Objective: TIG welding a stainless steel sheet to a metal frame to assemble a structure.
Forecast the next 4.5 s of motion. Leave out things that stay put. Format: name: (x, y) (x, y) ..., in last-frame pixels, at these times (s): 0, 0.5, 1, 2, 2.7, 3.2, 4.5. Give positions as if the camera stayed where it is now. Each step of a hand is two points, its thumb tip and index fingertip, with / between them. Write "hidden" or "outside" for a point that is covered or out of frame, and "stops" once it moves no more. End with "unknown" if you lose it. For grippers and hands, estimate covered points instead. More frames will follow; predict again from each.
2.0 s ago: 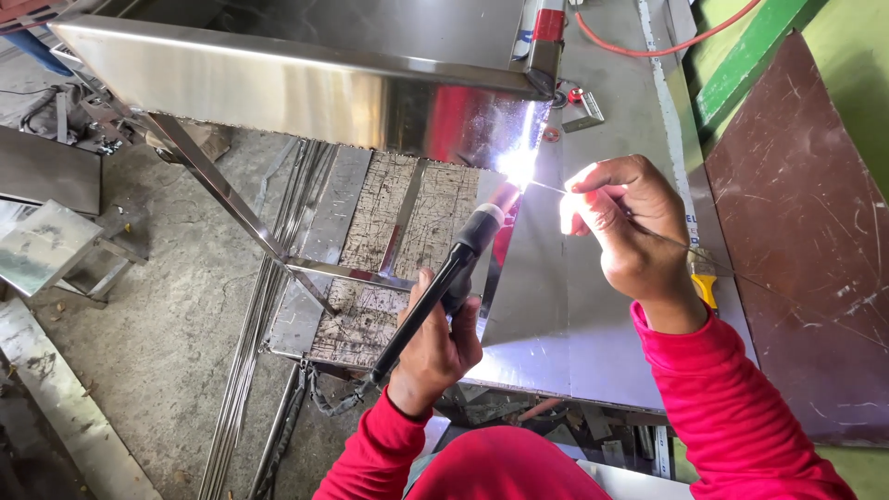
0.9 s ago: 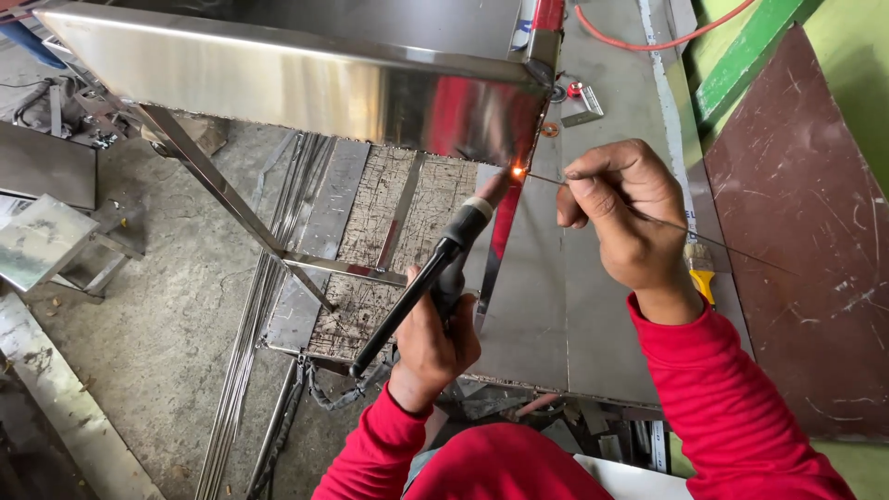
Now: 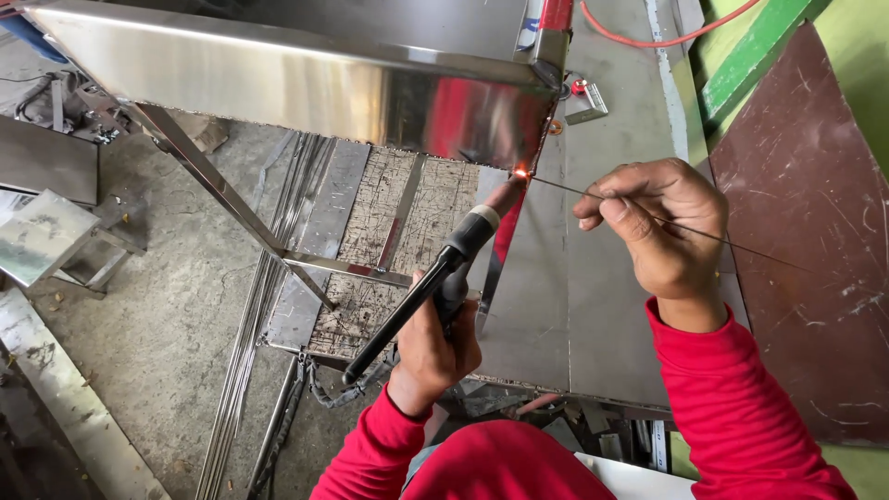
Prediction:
black TIG welding torch: (447, 260) (446, 260) (450, 257) (451, 256) (454, 258) (450, 254) (470, 262)
thin filler rod: (664, 222) (668, 228) (670, 227) (673, 229) (679, 231) (682, 219) (704, 289)
left hand: (476, 310)/(424, 274) (475, 308)/(421, 276) (472, 308)/(420, 272) (478, 309)/(425, 274) (477, 310)/(425, 279) (483, 308)/(445, 274) (487, 313)/(444, 283)
right hand: (614, 202)/(613, 190) (614, 201)/(613, 198) (613, 198)/(611, 198) (607, 196)/(602, 194) (606, 192)/(604, 191) (619, 187)/(616, 185) (654, 256)/(614, 237)

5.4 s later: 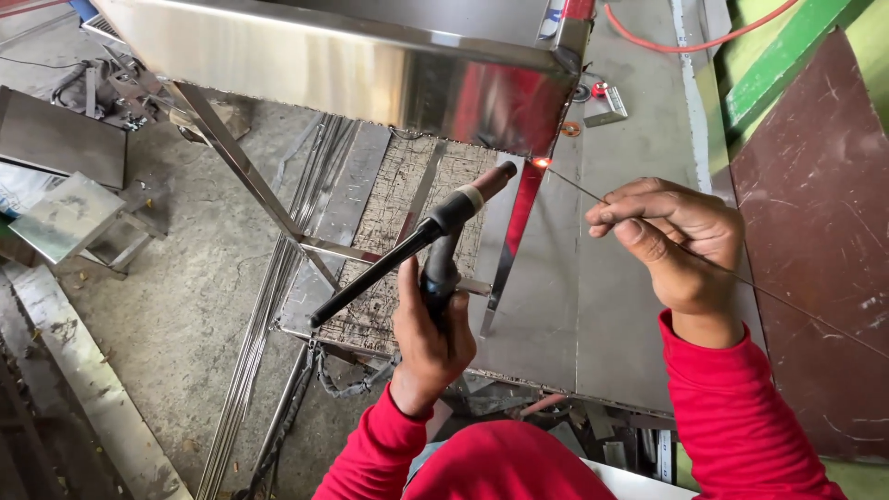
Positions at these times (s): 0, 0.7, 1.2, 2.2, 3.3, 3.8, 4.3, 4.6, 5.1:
black TIG welding torch: (433, 229) (455, 220) (449, 235) (463, 225) (457, 231) (474, 240) (478, 239) (445, 235) (445, 231)
thin filler rod: (688, 254) (689, 247) (688, 251) (685, 246) (681, 242) (688, 237) (632, 284) (604, 321) (605, 322)
left hand: (459, 301)/(410, 264) (473, 291)/(426, 247) (471, 292)/(427, 252) (482, 290)/(433, 247) (481, 290)/(425, 254) (482, 293)/(438, 255) (489, 294)/(445, 258) (468, 297)/(423, 257) (465, 295)/(415, 252)
right hand: (623, 227)/(609, 214) (617, 211)/(600, 205) (610, 210)/(595, 204) (611, 208)/(594, 207) (605, 204)/(589, 204) (616, 207)/(601, 203) (563, 234)/(557, 222) (515, 245)/(513, 235) (516, 246)/(513, 239)

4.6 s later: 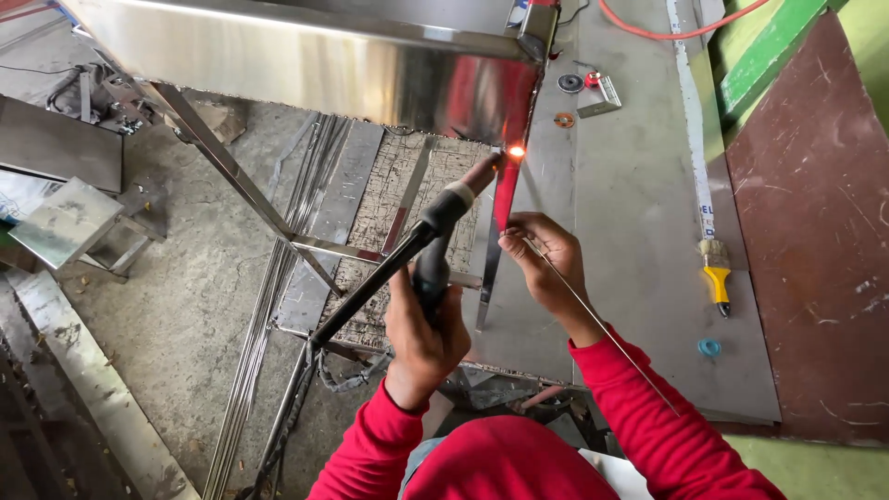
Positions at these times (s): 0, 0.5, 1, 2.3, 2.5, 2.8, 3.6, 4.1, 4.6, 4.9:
black TIG welding torch: (428, 229) (426, 226) (449, 232) (428, 211) (428, 211) (446, 225) (447, 224) (431, 220) (416, 245) (445, 359)
thin filler rod: (590, 311) (592, 312) (597, 314) (659, 213) (662, 213) (661, 213) (659, 216) (664, 243) (615, 286) (530, 380)
left hand: (453, 291)/(406, 252) (448, 288)/(396, 247) (462, 285)/(411, 254) (446, 286)/(398, 246) (448, 285)/(397, 245) (461, 284)/(408, 252) (461, 285)/(408, 255) (453, 288)/(397, 244) (435, 311)/(410, 276) (444, 400)/(437, 370)
right hand: (501, 237)/(498, 228) (502, 238)/(499, 231) (500, 239)/(499, 228) (589, 184)/(568, 181) (586, 183)/(565, 179) (581, 178)/(562, 185) (586, 178)/(594, 177) (615, 215)/(623, 205) (571, 276)/(564, 273) (445, 362)/(447, 372)

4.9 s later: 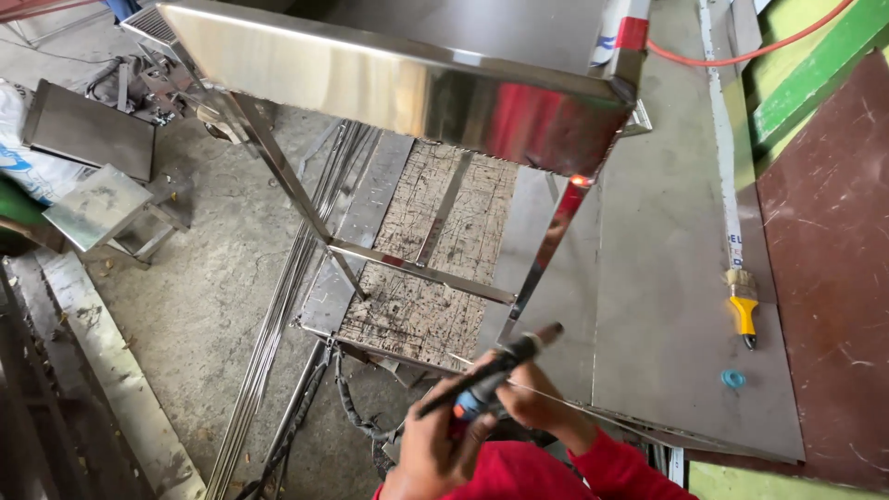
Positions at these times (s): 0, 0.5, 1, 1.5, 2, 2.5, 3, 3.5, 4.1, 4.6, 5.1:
black TIG welding torch: (489, 375) (447, 404) (447, 396) (436, 390) (326, 343) (318, 345) (392, 356) (356, 413) (297, 424) (259, 324) (341, 303)
thin filler rod: (563, 401) (473, 411) (474, 427) (443, 433) (426, 432) (406, 429) (381, 427) (369, 482) (324, 457) (304, 378) (370, 344)
stainless steel frame with tray top: (433, 106) (433, 106) (433, 106) (433, 106) (433, 106) (433, 106) (433, 106) (499, 128) (517, 146) (531, 120) (527, 132)
left hand: (488, 416)/(479, 385) (449, 438)/(442, 407) (433, 423)/(438, 393) (419, 412)/(409, 404) (331, 376)/(322, 377) (320, 378)/(322, 365) (419, 392)/(416, 381) (401, 426)/(392, 422) (351, 417)/(350, 413) (319, 330)/(316, 333) (373, 324)/(368, 319)
right hand: (478, 376)/(479, 386) (386, 381)/(387, 386) (393, 371)/(393, 372) (385, 370)/(386, 369) (466, 421)/(464, 412) (577, 219)/(579, 210) (468, 192)/(464, 166) (468, 196)/(471, 194) (472, 204)/(477, 201) (476, 200)/(488, 209) (451, 201)/(464, 183)

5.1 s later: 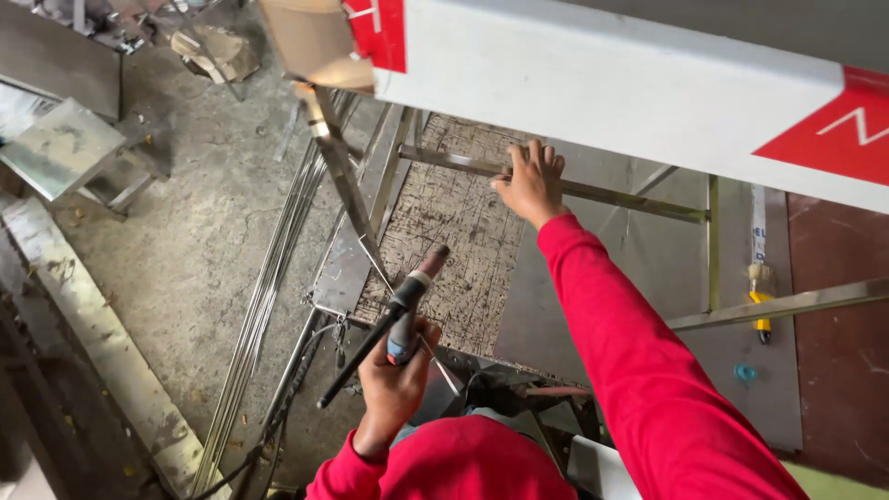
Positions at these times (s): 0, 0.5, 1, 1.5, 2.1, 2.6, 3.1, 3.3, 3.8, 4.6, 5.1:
black TIG welding torch: (399, 310) (461, 278) (461, 251) (448, 262) (439, 271) (408, 283) (398, 351) (392, 353) (364, 337) (194, 206) (206, 171)
thin filler rod: (433, 358) hidden hidden hidden hidden hidden (368, 414) (355, 422) (453, 314) (426, 165) (419, 152)
stainless steel frame with tray top: (611, 118) (589, 118) (581, 108) (591, 100) (598, 98) (566, 102) (524, 75) (499, 58) stops
left hand: (435, 336)/(430, 330) (480, 335)/(472, 331) (489, 307)/(480, 305) (476, 317)/(465, 319) (460, 327)/(450, 328) (427, 335)/(414, 334) (404, 380)/(398, 363) (393, 385)/(382, 376) (372, 373)/(360, 319) (239, 252)/(235, 237) (252, 227)/(187, 189)
right hand: (496, 183)/(513, 164) (817, 323)/(836, 336) (821, 262)/(804, 297) (820, 260)/(808, 300) (842, 261)/(805, 279) (886, 295)/(822, 318) unknown

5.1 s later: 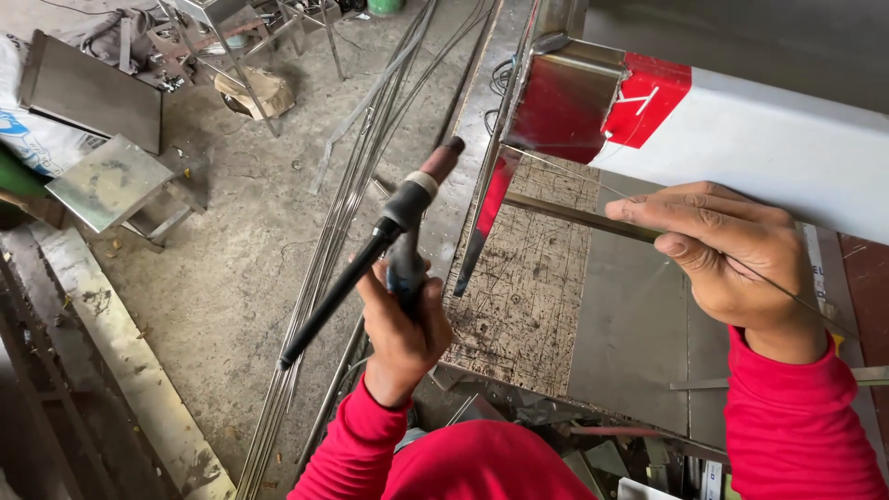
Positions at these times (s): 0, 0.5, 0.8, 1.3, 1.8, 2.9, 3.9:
black TIG welding torch: (390, 232) (447, 249) (449, 244) (435, 244) (450, 246) (443, 249) (443, 249)
left hand: (428, 286)/(373, 250) (485, 287)/(426, 276) (486, 278)/(429, 266) (477, 282)/(419, 266) (491, 279)/(438, 265) stops

